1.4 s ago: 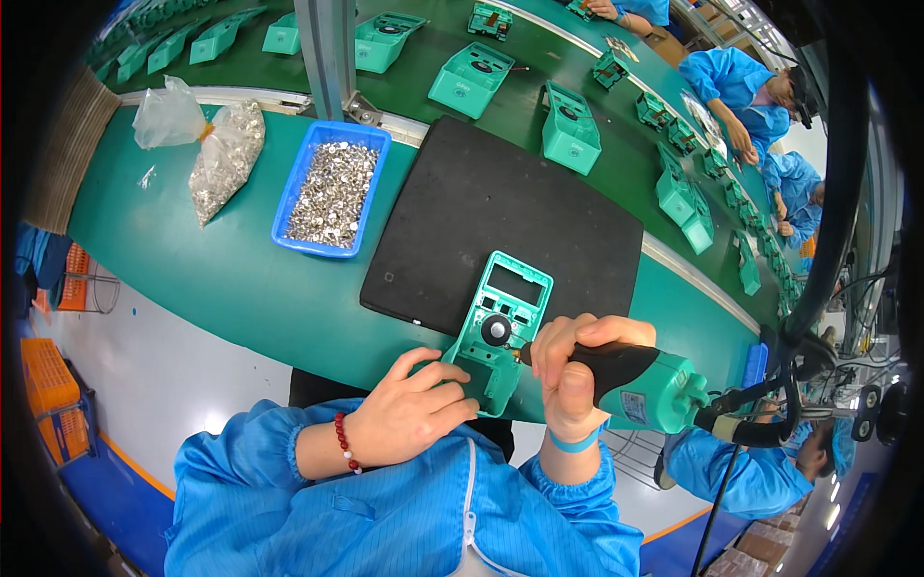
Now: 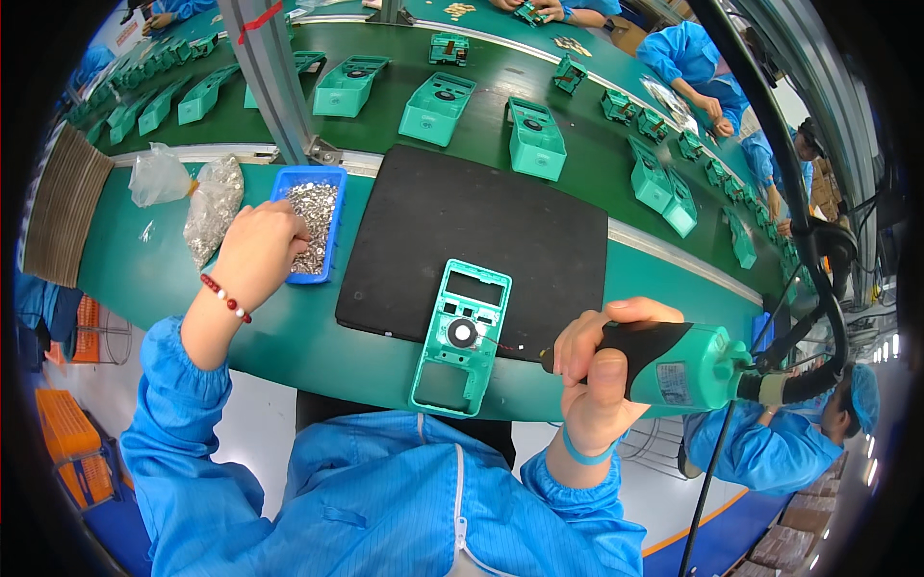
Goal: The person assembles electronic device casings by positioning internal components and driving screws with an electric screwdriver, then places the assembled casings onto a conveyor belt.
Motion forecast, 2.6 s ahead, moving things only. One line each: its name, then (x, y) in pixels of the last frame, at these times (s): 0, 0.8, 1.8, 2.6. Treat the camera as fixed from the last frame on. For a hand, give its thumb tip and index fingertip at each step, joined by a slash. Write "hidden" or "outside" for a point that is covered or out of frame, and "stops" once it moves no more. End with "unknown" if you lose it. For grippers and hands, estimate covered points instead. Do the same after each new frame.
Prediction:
green and black electric screwdriver: (664, 364) (614, 365) (603, 384) (544, 320)
left hand: (303, 250)/(296, 244) (431, 360)/(432, 351) (456, 391)/(447, 354) (445, 421)/(439, 414)
right hand: (586, 360)/(624, 304) (537, 393)/(544, 313) (510, 410)/(539, 326) (437, 336)/(472, 281)

